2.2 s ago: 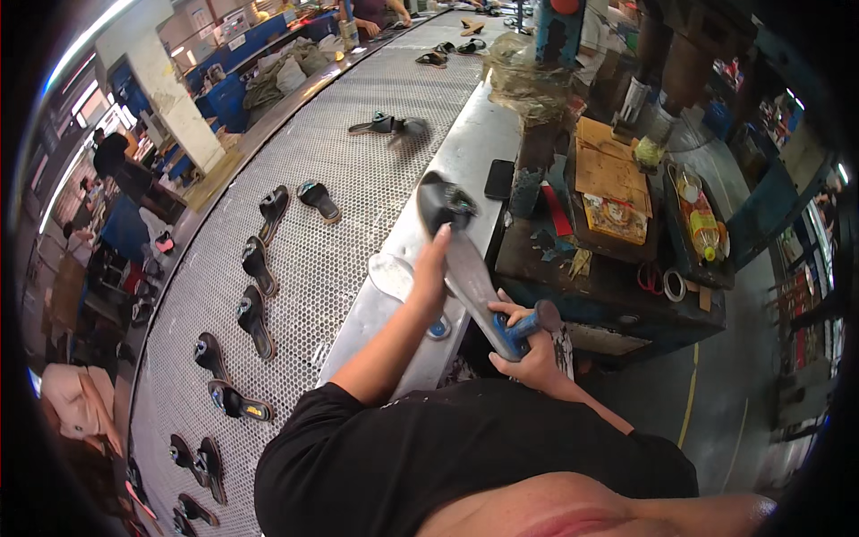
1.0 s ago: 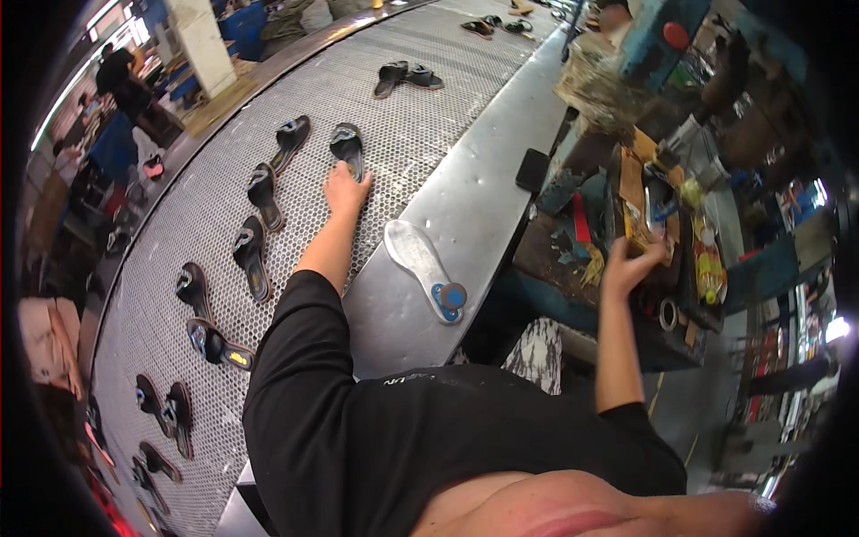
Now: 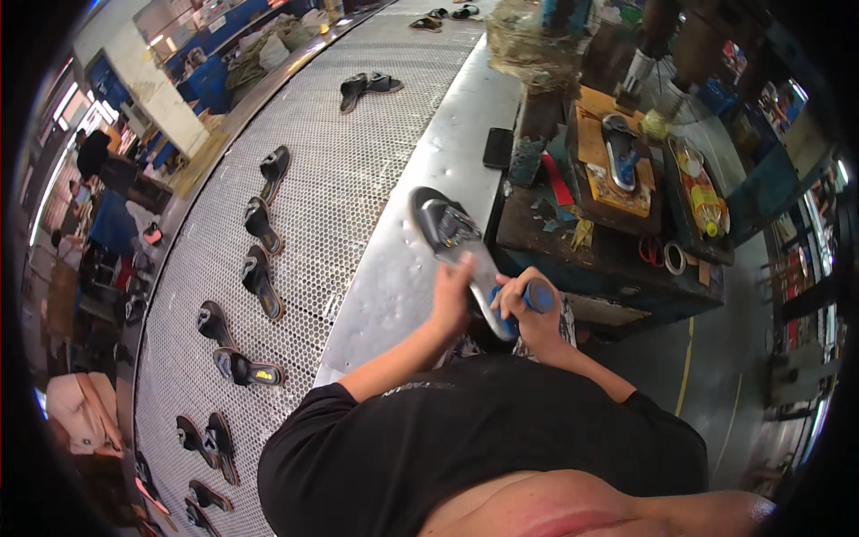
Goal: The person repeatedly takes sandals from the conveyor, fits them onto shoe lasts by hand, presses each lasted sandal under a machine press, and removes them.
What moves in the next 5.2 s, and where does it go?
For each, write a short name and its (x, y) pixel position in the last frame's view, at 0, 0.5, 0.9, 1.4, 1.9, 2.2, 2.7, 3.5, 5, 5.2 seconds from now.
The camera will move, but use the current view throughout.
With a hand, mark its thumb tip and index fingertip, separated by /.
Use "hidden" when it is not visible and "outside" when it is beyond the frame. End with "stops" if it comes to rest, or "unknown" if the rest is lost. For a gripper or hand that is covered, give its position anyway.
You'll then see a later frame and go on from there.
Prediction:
silver shoe last with blue post: (620, 156) (620, 156) (579, 150) (407, 249) (364, 234) stops
silver shoe last with blue post: (472, 273) (587, 285) (619, 227) (616, 164) (594, 144) stops
black sandal with heart buckle: (619, 140) (619, 140) (582, 140) (405, 237) (378, 219) stops
black sandal with heart buckle: (447, 228) (588, 259) (621, 201) (612, 150) (650, 138) stops
black sandal with heart buckle: (272, 172) (272, 172) (272, 172) (272, 172) (272, 172) (293, 158) (310, 186) (311, 180) stops
left hand: (469, 258)/(470, 251) (558, 237)/(547, 188) (574, 195)/(569, 159) (421, 307)/(397, 269) (364, 216)/(346, 192) (310, 193)/(294, 184) (347, 231)/(343, 206) (345, 196)/(337, 188) (348, 204)/(345, 191) (348, 203)/(343, 188)
right hand: (505, 299)/(518, 294) (557, 335)/(589, 321) (592, 280)/(622, 264) (601, 202)/(626, 177) (675, 216)/(701, 203) (586, 336)/(592, 329) (403, 526)/(500, 534) outside/(545, 501) (430, 524)/(485, 509) outside/(496, 536)

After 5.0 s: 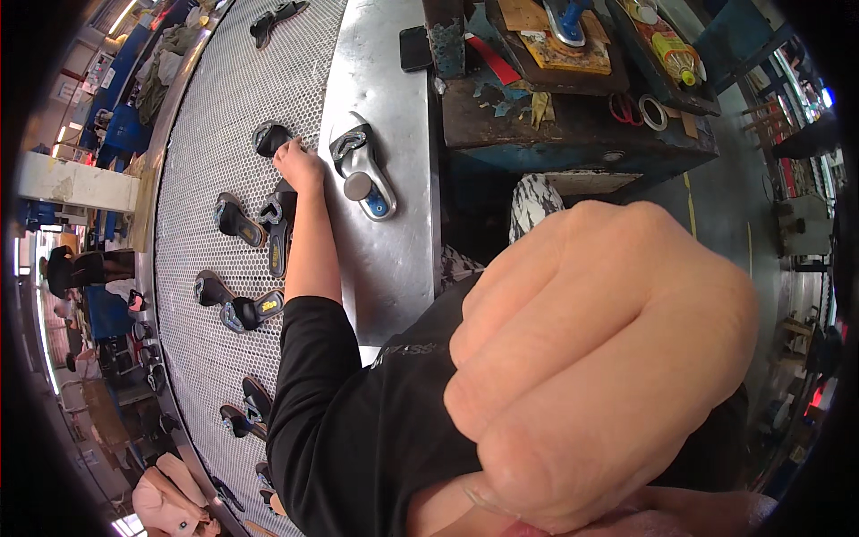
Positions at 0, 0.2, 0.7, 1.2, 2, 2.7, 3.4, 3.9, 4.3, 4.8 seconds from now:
silver shoe last with blue post: (564, 17) (564, 17) (564, 17) (564, 17) (564, 17) (564, 17) (563, 20) (598, 4) (616, 22) (595, 26)
black sandal with heart buckle: (557, 9) (557, 9) (557, 9) (557, 9) (557, 9) (553, 7) (552, 6) outside (606, 10) (584, 13)
black sandal with heart buckle: (277, 141) (277, 139) (278, 136) (275, 134) (283, 127) (284, 123) (302, 140) (311, 142) (285, 142) (337, 262)
left hand: (309, 151)/(301, 140) (308, 150)/(298, 138) (310, 150)/(298, 137) (305, 151)/(298, 136) (309, 147)/(300, 138) (308, 146)/(291, 143) (324, 163)/(306, 159) (351, 163)/(325, 164) (367, 189)/(360, 182) (453, 251)/(421, 206)
right hand: (586, 452)/(608, 412) (601, 470)/(622, 433) (636, 442)/(647, 417) (661, 396)/(671, 383) (674, 385)/(689, 378) (719, 356)/(728, 354) (557, 43)/(587, 28) (592, 28)/(628, 16) (618, 34)/(633, 29) (593, 55)/(615, 41)

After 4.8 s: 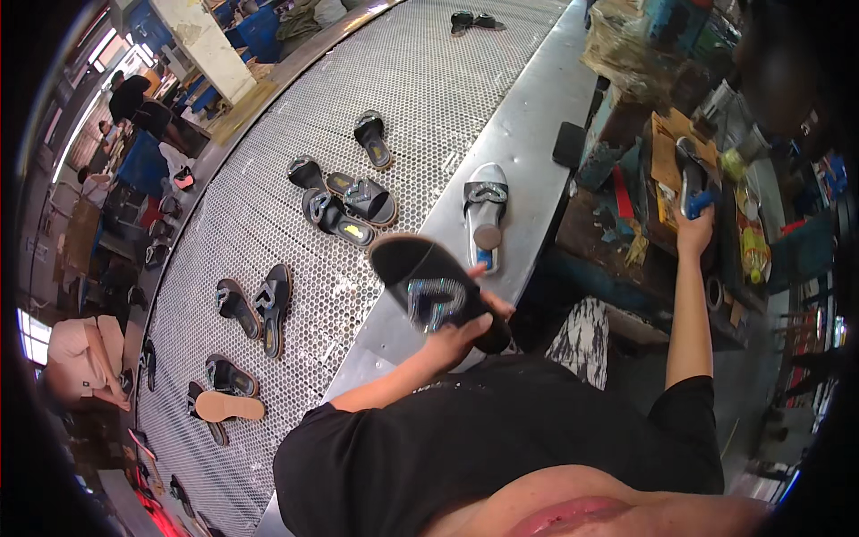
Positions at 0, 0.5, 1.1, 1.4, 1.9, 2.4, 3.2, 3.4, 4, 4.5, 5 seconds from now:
silver shoe last with blue post: (693, 181) (554, 245) (625, 206) (653, 173) (699, 183) (722, 175) (707, 174) (669, 221) (528, 269) (642, 185) (656, 174)
black sandal with heart buckle: (691, 168) (475, 94) (426, 54) stops
black sandal with heart buckle: (436, 289) (446, 174) (641, 190) (660, 160) (696, 169) (715, 161) (701, 163) (666, 206) (414, 83) (411, 77) (411, 77)
black sandal with heart buckle: (362, 196) (362, 196) (362, 196) (362, 196) (362, 196) (362, 196) (362, 196) (362, 196) (362, 196) (362, 196) (287, 289)
black sandal with heart buckle: (372, 138) (372, 138) (372, 138) (372, 138) (372, 138) (387, 148) (371, 234) stops
black sandal with heart buckle: (307, 173) (307, 173) (307, 173) (307, 173) (307, 173) (307, 173) (375, 118) (471, 262) (559, 259) (662, 177) (668, 164)
left hand: (490, 322)/(480, 267) (472, 176)/(488, 169) (546, 295)/(556, 260) (520, 362)/(529, 351) (480, 169)/(471, 132) (418, 203)/(403, 165) (396, 126)/(402, 127) (538, 273)/(542, 246) (536, 295)/(533, 260) (473, 338)/(492, 308) (336, 256)/(309, 233)
right hand: (679, 206)/(701, 202) (559, 314)/(585, 284) (602, 241)/(635, 221) (631, 196)/(658, 181) (685, 198)/(713, 195) (713, 190)/(732, 191) (696, 196)/(717, 189) (653, 240)/(676, 218) (513, 333)/(542, 314) (621, 216)/(657, 193) (628, 198)/(661, 179)

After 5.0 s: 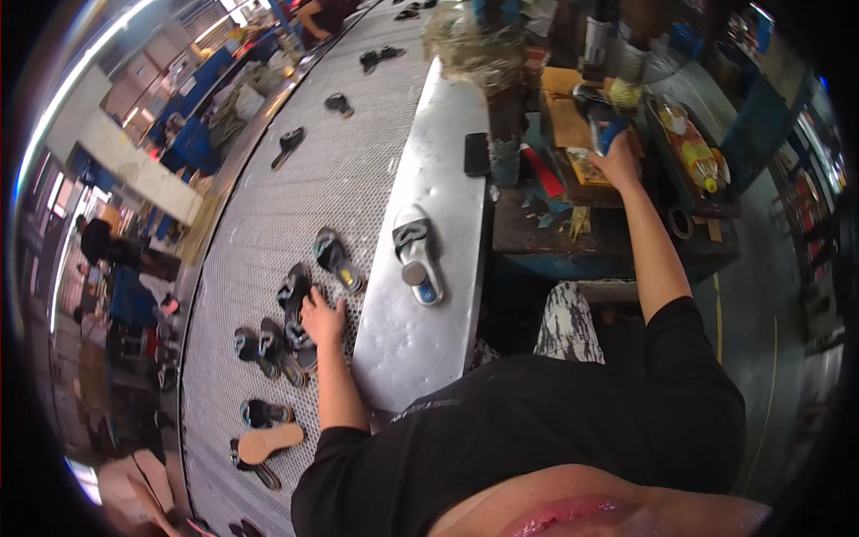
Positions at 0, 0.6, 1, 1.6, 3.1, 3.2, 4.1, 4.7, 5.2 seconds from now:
silver shoe last with blue post: (417, 256) (417, 256) (417, 256) (417, 256) (605, 117) (603, 117) (589, 100) (596, 149) (490, 224)
silver shoe last with blue post: (601, 124) (601, 111) (603, 139) (482, 181) (467, 206) stops
black sandal with heart buckle: (302, 341) (307, 255) (407, 270) (439, 246) (600, 98) (598, 98) (582, 87) (589, 134) (335, 90)
black sandal with heart buckle: (337, 259) (337, 259) (337, 259) (337, 259) (337, 259) (337, 259) (363, 235) (407, 257) (441, 158)
black sandal with heart buckle: (595, 107) (594, 99) (598, 124) (379, 116) stops
left hand: (341, 302)/(312, 289) (291, 272)/(262, 259) (454, 291)/(436, 249) (466, 271)/(466, 260) (542, 314)/(548, 293) (528, 309)/(533, 289) (374, 269)/(348, 253) (454, 283)/(441, 259) (465, 200)/(459, 195)
right hand: (586, 157)/(611, 126) (599, 132)/(616, 125) (585, 166)/(612, 143) (493, 217)/(500, 186) (596, 155)/(620, 118) (593, 153)/(619, 118) (589, 127)/(604, 113) (588, 177)/(601, 147) (531, 286)/(539, 252)

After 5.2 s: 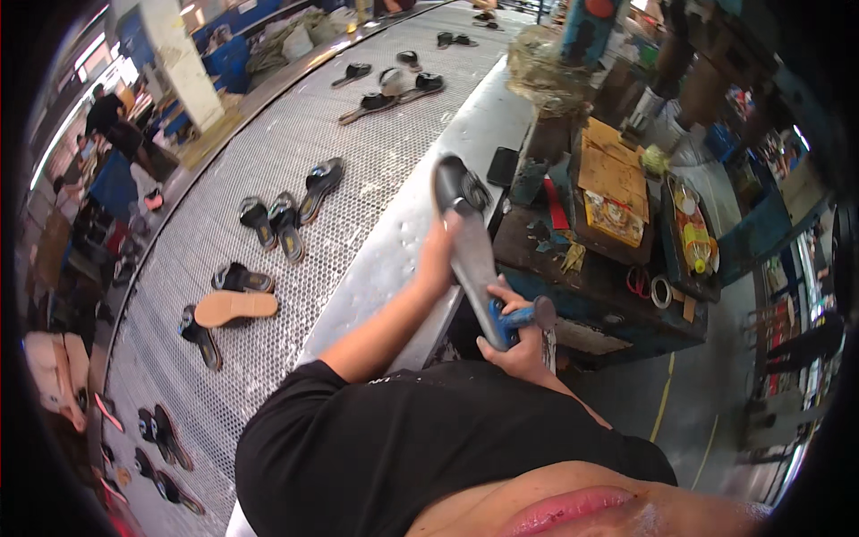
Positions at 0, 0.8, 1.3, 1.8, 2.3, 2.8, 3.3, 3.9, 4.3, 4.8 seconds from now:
silver shoe last with blue post: (476, 266) (615, 209) (643, 193) (638, 191) (497, 263) (550, 146) (528, 71) (595, 169) (591, 164) (573, 232)
black sandal with heart buckle: (459, 195) (618, 197) (641, 181) (637, 180) (438, 139) (357, 40) stops
black sandal with heart buckle: (319, 188) (319, 188) (332, 184) (328, 201) (408, 189) (547, 117) (529, 63) (588, 152) (581, 146) (578, 214)
black sandal with heart buckle: (286, 224) (286, 224) (286, 224) (286, 224) (286, 224) (286, 224) (286, 224) (324, 167) (326, 181) (401, 270)
left hand: (468, 226)/(466, 217) (436, 360)/(449, 344) (339, 216)/(324, 197) (342, 256)/(333, 237) (430, 224)/(434, 196) (508, 209)/(515, 183) (401, 129)/(407, 122) (323, 181)/(314, 168) (302, 188)/(288, 176) (423, 310)/(433, 282)
right hand: (485, 336)/(508, 310) (592, 233)/(625, 215) (637, 201)/(656, 198) (618, 206)/(640, 198) (495, 319)/(521, 299) (539, 198)/(561, 174) (518, 88)/(539, 75) (582, 180)/(611, 174) (573, 180)/(600, 169) (548, 260)/(579, 244)

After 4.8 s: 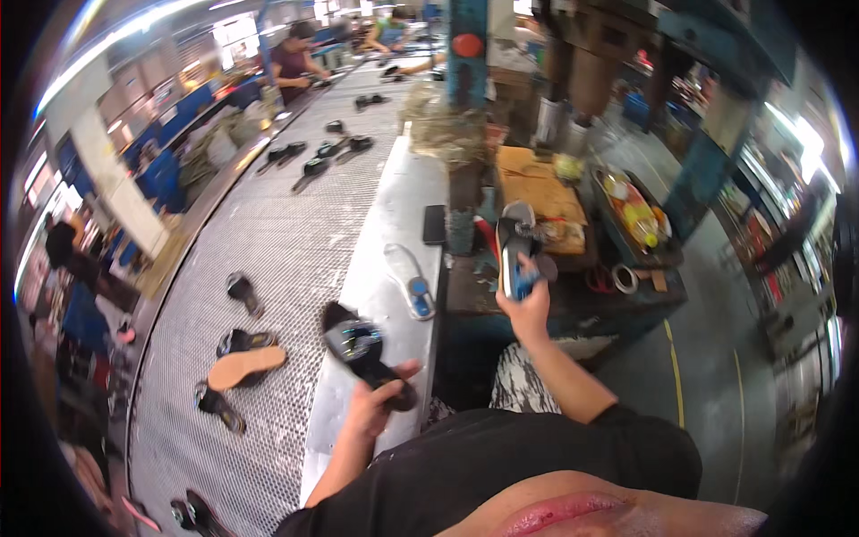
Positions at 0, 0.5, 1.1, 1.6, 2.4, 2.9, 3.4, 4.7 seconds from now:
silver shoe last with blue post: (517, 252) (442, 348) (548, 209) (572, 184) (546, 177) (540, 194) (587, 207) (451, 302)
black sandal with heart buckle: (517, 235) (331, 213) (290, 180) stops
black sandal with heart buckle: (362, 352) (380, 289) (541, 203) (553, 179) (560, 153) (580, 186) (578, 197) (310, 230)
black sandal with heart buckle: (243, 293) (243, 293) (243, 293) (243, 293) (259, 279) (314, 299) stops
black sandal with heart buckle: (246, 341) (246, 341) (246, 341) (246, 341) (246, 341) (260, 359) (285, 361) (335, 342)
left hand: (401, 383)/(401, 354) (387, 304)/(402, 299) (493, 388)/(499, 366) (429, 341)/(430, 318) (276, 312)/(265, 294) (258, 375)/(234, 365) (340, 370)/(326, 352) (363, 331)/(365, 332)
right hand: (504, 290)/(528, 262) (475, 398)/(480, 370) (539, 241)/(554, 212) (565, 214)/(584, 188) (538, 197)/(564, 179) (530, 219)/(555, 197) (572, 235)/(592, 211) (464, 307)/(465, 308)

